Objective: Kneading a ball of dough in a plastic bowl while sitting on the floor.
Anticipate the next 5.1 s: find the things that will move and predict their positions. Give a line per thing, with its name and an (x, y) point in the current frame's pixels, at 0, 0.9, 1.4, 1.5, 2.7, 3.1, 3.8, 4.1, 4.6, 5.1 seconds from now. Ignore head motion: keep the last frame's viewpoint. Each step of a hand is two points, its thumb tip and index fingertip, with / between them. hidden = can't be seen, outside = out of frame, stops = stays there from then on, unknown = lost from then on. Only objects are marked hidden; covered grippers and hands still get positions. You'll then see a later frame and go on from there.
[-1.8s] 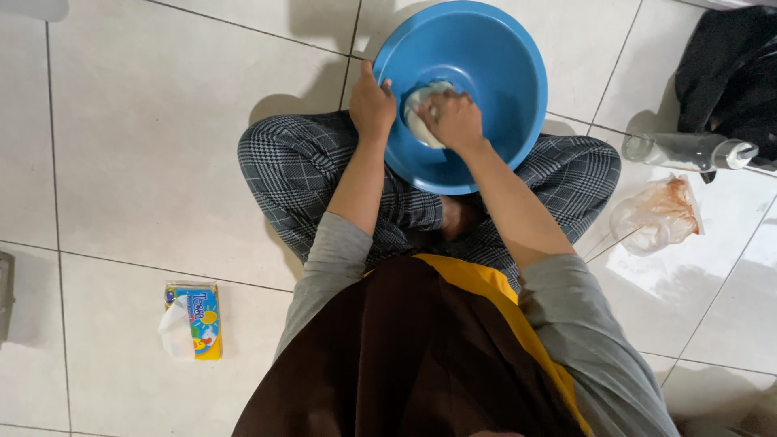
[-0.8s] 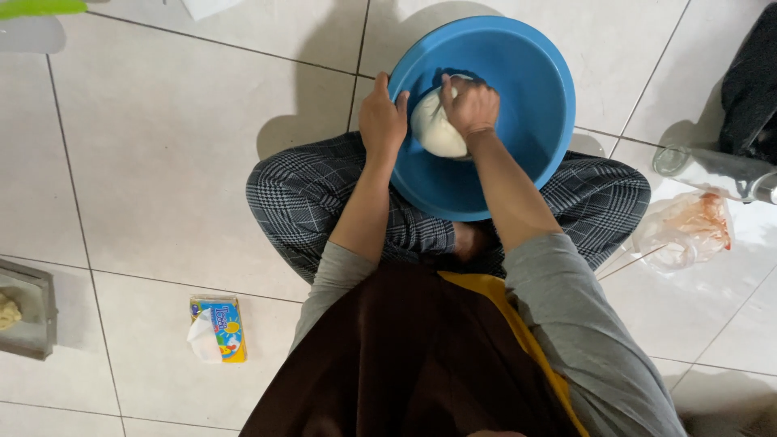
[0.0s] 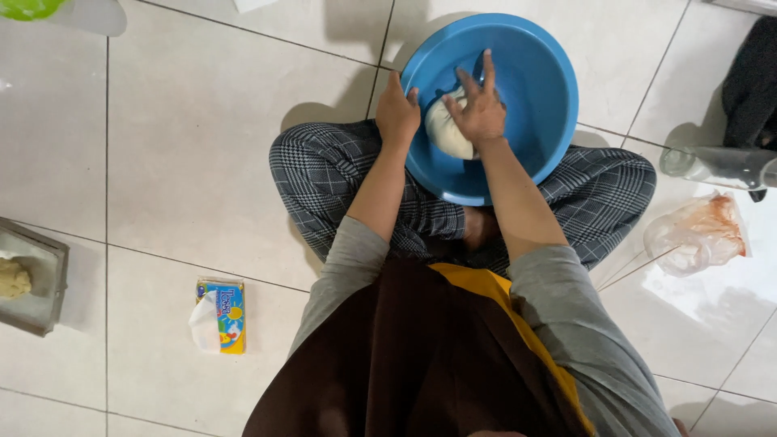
ball of white dough: (455, 124) (468, 159) (474, 95) (464, 103) (460, 161) (456, 133) (460, 126) (463, 138) (468, 166) (455, 165)
right hand: (445, 98)/(459, 70) (483, 131)/(484, 141) (458, 154)/(455, 118) (460, 166)/(454, 139) (460, 184)/(459, 154) (432, 117)/(438, 102) (432, 94)/(447, 89) (441, 121)/(444, 107) (459, 183)/(478, 180) (447, 178)/(460, 149)

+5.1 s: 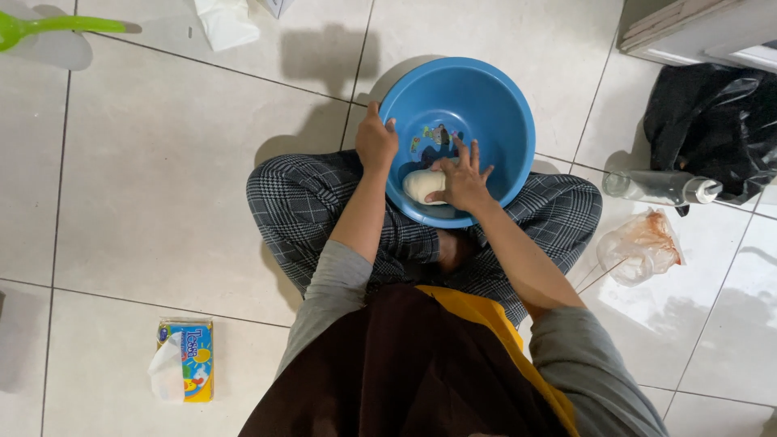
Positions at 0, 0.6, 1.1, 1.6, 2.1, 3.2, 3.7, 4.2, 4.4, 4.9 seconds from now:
ball of white dough: (432, 186) (436, 160) (436, 164) (448, 180) (442, 127) (443, 172) (440, 152) (444, 134) (445, 130) (445, 142)
right hand: (426, 198)/(436, 171) (415, 134)/(425, 128) (417, 137)/(436, 141) (462, 151)/(462, 157) (435, 181)/(430, 174) (442, 189)/(444, 188) (433, 145)/(436, 133) (436, 107)/(438, 104) (436, 99)/(439, 96) (432, 112)/(441, 101)

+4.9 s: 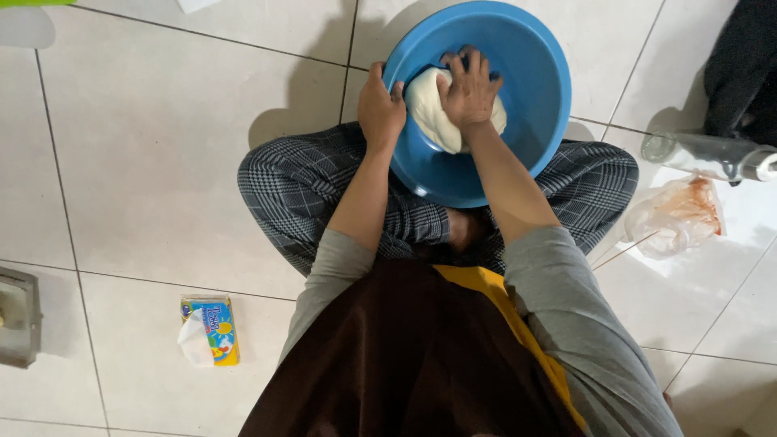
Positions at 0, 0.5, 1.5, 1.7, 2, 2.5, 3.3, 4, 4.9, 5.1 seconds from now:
ball of white dough: (452, 110) (442, 149) (449, 119) (451, 109) (450, 120) (446, 156) (455, 113) (437, 109) (439, 135) (450, 149)
right hand: (437, 74)/(447, 61) (437, 154)/(430, 139) (422, 80)/(444, 81) (427, 60)/(446, 66) (430, 75)/(445, 65) (431, 166)/(442, 136) (463, 127)/(517, 73) (410, 90)/(433, 71) (436, 136)/(439, 109) (457, 152)/(461, 130)

